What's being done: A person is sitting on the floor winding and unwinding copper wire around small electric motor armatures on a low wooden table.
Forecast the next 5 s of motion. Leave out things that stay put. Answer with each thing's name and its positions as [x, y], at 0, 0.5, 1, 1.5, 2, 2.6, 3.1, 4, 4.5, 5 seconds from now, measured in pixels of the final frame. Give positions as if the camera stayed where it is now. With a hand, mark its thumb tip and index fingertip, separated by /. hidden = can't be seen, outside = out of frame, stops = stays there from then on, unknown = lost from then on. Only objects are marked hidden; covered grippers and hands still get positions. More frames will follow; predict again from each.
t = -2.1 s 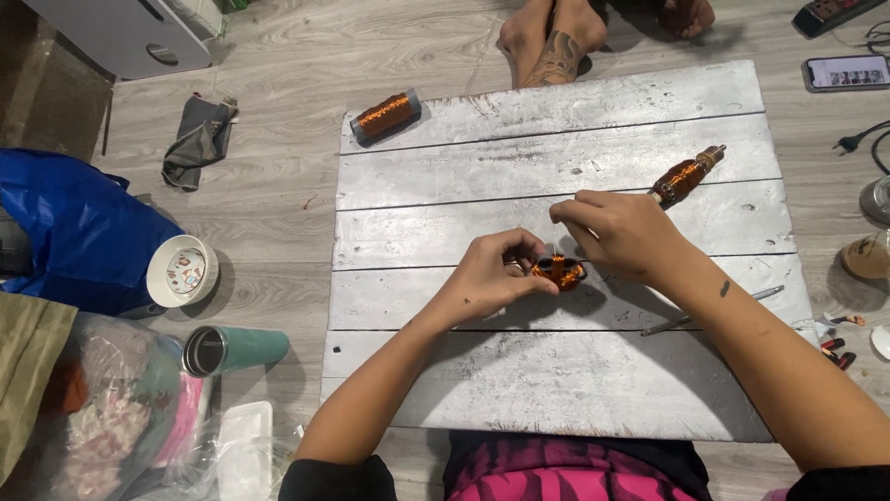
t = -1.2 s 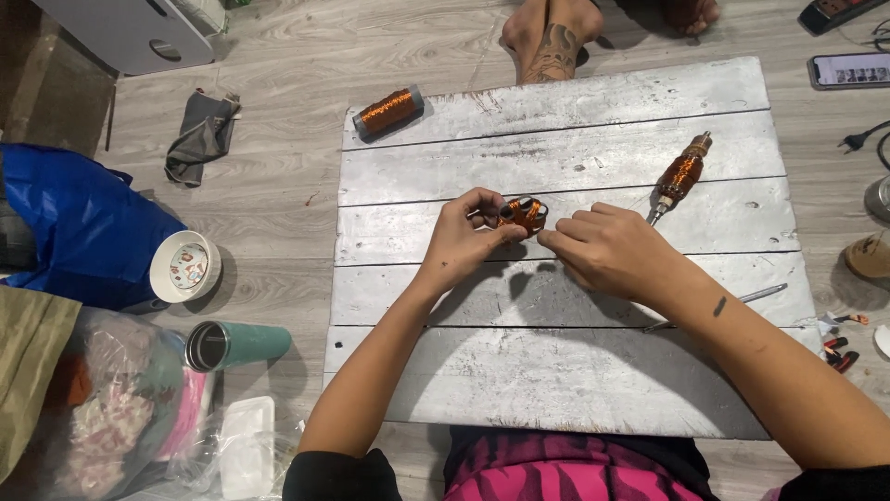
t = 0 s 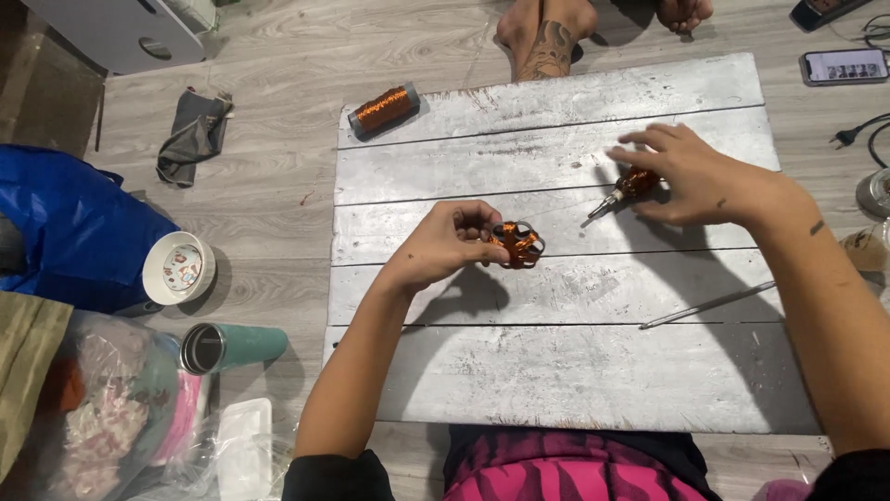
small lobed metal core wound with copper wire: [516, 244] [436, 208] [224, 150] [368, 159] [407, 157] [324, 163] [257, 186] [165, 76] [91, 16] [199, 29]
copper-wound motor armature with long shaft: [636, 182] [693, 153] [813, 113] [685, 171] [679, 172] [667, 173] stops
left hand: [507, 261]/[502, 232] [421, 224]/[431, 202] [215, 166]/[220, 135] [362, 176]/[356, 151] [396, 178]/[389, 147] [315, 190]/[305, 163] [232, 206]/[241, 177] [149, 94]/[178, 81] [59, 14]/[74, 8] outside
right hand: [641, 217]/[609, 153] [708, 169]/[683, 123] [823, 134]/[822, 79] [700, 187]/[683, 149] [530, 162]/[478, 63] [334, 170]/[307, 65] [431, 99]/[427, 102] [486, 98]/[495, 103] [512, 86]/[525, 92] [535, 82]/[550, 88]

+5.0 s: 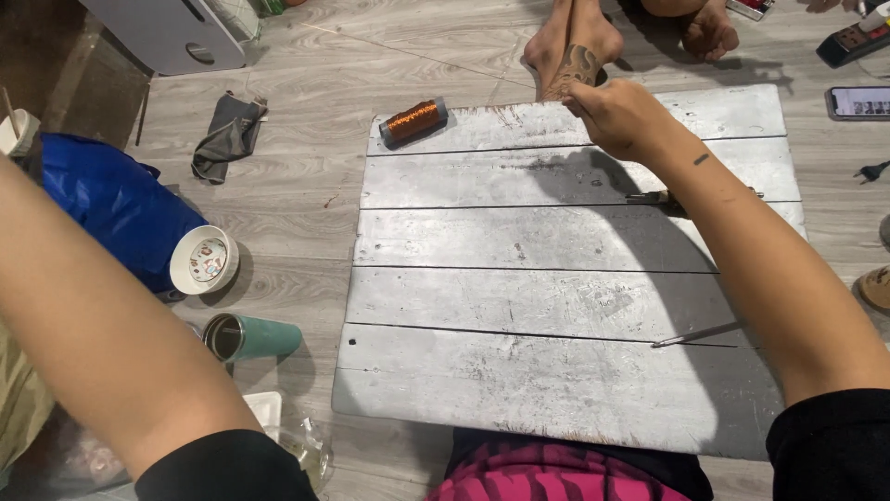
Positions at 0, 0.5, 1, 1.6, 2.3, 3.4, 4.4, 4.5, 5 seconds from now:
small lobed metal core wound with copper wire: [263, 33] [366, 51] [573, 102] [565, 193] [539, 225] [538, 224] [563, 265] [562, 265] [570, 260]
left hand: outside/[9, 17] [365, 63]/[377, 61] [565, 117]/[565, 111] [566, 212]/[559, 183] [520, 217]/[525, 214] [534, 228]/[524, 219] [565, 282]/[561, 258] [569, 281]/[567, 255] [577, 280]/[565, 258]
right hand: [569, 102]/[584, 108] [611, 147]/[599, 56] [582, 159]/[564, 142] [627, 199]/[611, 200] [555, 271]/[557, 267] [564, 271]/[555, 266] [614, 231]/[594, 232] [614, 227]/[596, 228] [614, 218]/[609, 222]

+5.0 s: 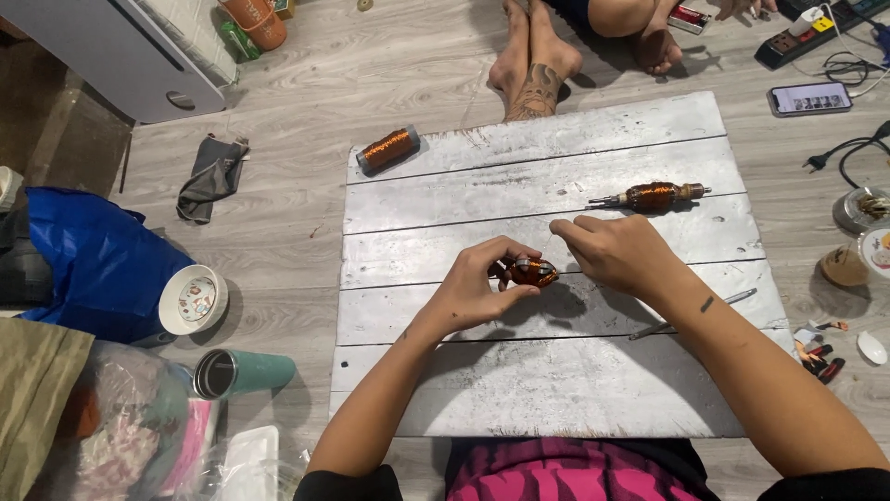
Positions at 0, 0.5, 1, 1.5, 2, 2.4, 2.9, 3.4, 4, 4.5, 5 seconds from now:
small lobed metal core wound with copper wire: [530, 271] [532, 277] [502, 232] [476, 211] [424, 191] [409, 190] [414, 192] [413, 192] [428, 196] [443, 203] [445, 202]
left hand: [538, 289]/[525, 270] [539, 293]/[523, 274] [505, 243]/[493, 232] [477, 221]/[465, 213] [425, 195]/[414, 194] [411, 194]/[402, 191] [419, 196]/[409, 197] [417, 194]/[407, 199] [430, 201]/[416, 203] [449, 208]/[434, 211] [453, 208]/[438, 210]
right hand: [569, 230]/[566, 234] [561, 239]/[550, 240] [544, 276]/[534, 270] [547, 268]/[530, 259] [552, 250]/[543, 247] [561, 236]/[556, 231] [566, 234]/[562, 232] [555, 239]/[556, 235] [564, 236]/[568, 231] [554, 242]/[564, 229] [559, 235]/[568, 222]

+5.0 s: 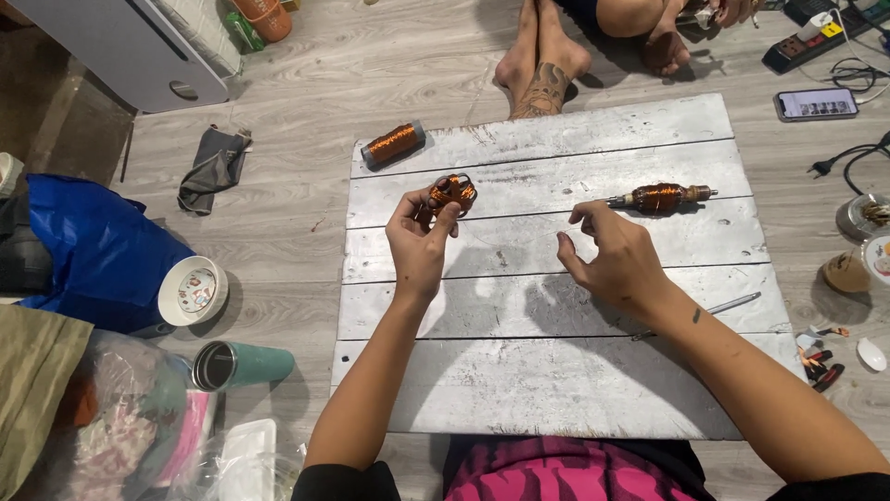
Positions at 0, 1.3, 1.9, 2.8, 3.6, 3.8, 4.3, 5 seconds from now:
small lobed metal core wound with copper wire: [451, 196] [452, 172] [591, 169] [530, 194] [564, 181] [568, 169] [579, 166] [477, 143]
left hand: [458, 202]/[443, 204] [452, 191]/[439, 179] [598, 192]/[569, 176] [543, 203]/[521, 201] [573, 193]/[549, 190] [580, 181]/[554, 183] [596, 184]/[570, 175] [495, 153]/[470, 152]
right hand: [564, 232]/[573, 219] [563, 223]/[566, 221] [543, 251]/[542, 254] [552, 239]/[551, 237] [546, 256]/[525, 264] [549, 258]/[524, 263] [529, 270]/[528, 280] [531, 249]/[525, 244]

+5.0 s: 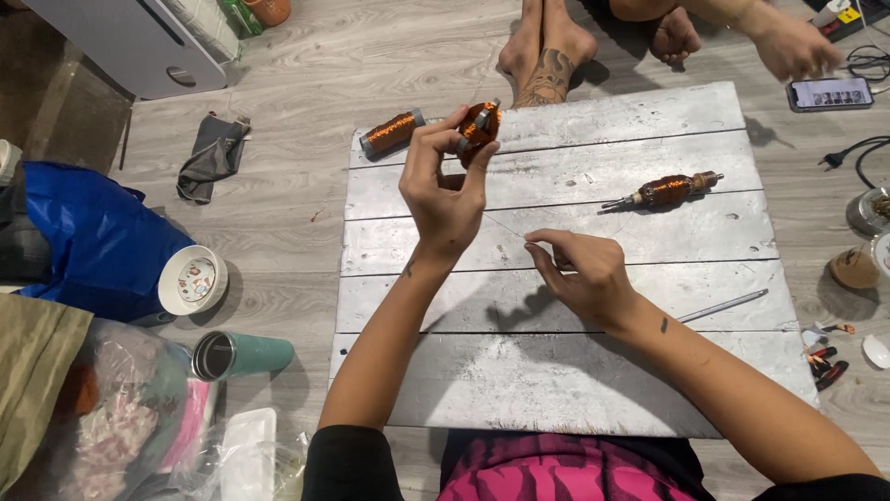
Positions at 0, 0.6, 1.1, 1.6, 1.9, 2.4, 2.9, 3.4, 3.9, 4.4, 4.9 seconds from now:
small lobed metal core wound with copper wire: [478, 131] [461, 130] [442, 118] [423, 123] [479, 128] [355, 97] [290, 87] [270, 44] [266, 60] [381, 92] [510, 150]
left hand: [498, 142]/[472, 141] [462, 142]/[444, 142] [437, 125]/[427, 126] [421, 137]/[407, 123] [474, 143]/[459, 128] [340, 107]/[330, 100] [275, 90]/[276, 81] [241, 36]/[262, 48] [236, 52]/[252, 73] [376, 95]/[368, 86] [511, 157]/[500, 145]
right hand: [535, 241]/[528, 237] [551, 234]/[549, 235] [552, 245]/[556, 243] [548, 256]/[548, 202] [474, 190]/[460, 170] [416, 162]/[423, 182] [420, 182]/[434, 197] [434, 188]/[443, 201] [472, 195]/[480, 205] [519, 235]/[518, 152] [515, 194]/[512, 204]

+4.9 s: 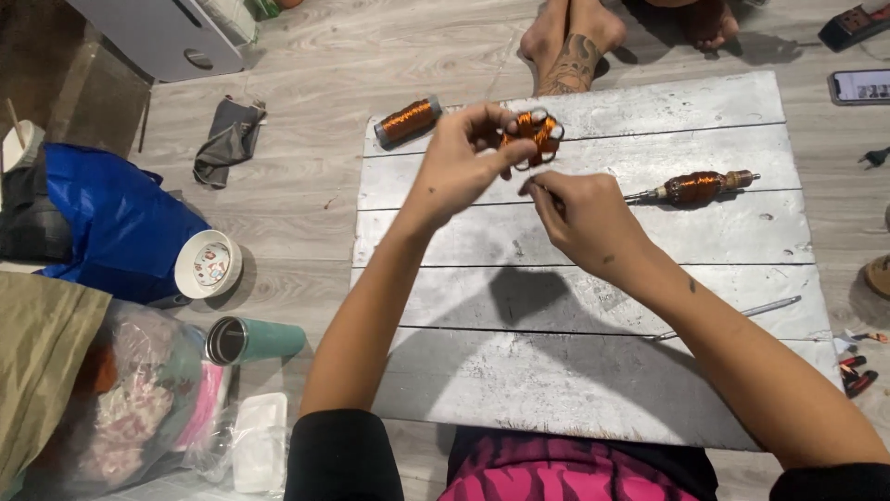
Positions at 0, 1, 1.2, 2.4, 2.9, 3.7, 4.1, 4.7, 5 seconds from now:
small lobed metal core wound with copper wire: [531, 138] [567, 259] [543, 240] [559, 251] [524, 211] [565, 257] [531, 218] [542, 253] [552, 264]
left hand: [533, 145]/[521, 132] [556, 274]/[555, 248] [535, 254]/[529, 226] [549, 267]/[547, 236] [523, 227]/[509, 205] [558, 274]/[557, 244] [524, 234]/[515, 211] [540, 264]/[535, 241] [545, 277]/[547, 254]
right hand: [535, 184]/[531, 194] [588, 214]/[569, 208] [572, 244]/[551, 237] [567, 231]/[565, 231] [557, 249]/[551, 248] [575, 224]/[575, 231] [559, 255]/[558, 256] [566, 243]/[561, 243] [568, 231]/[564, 234]

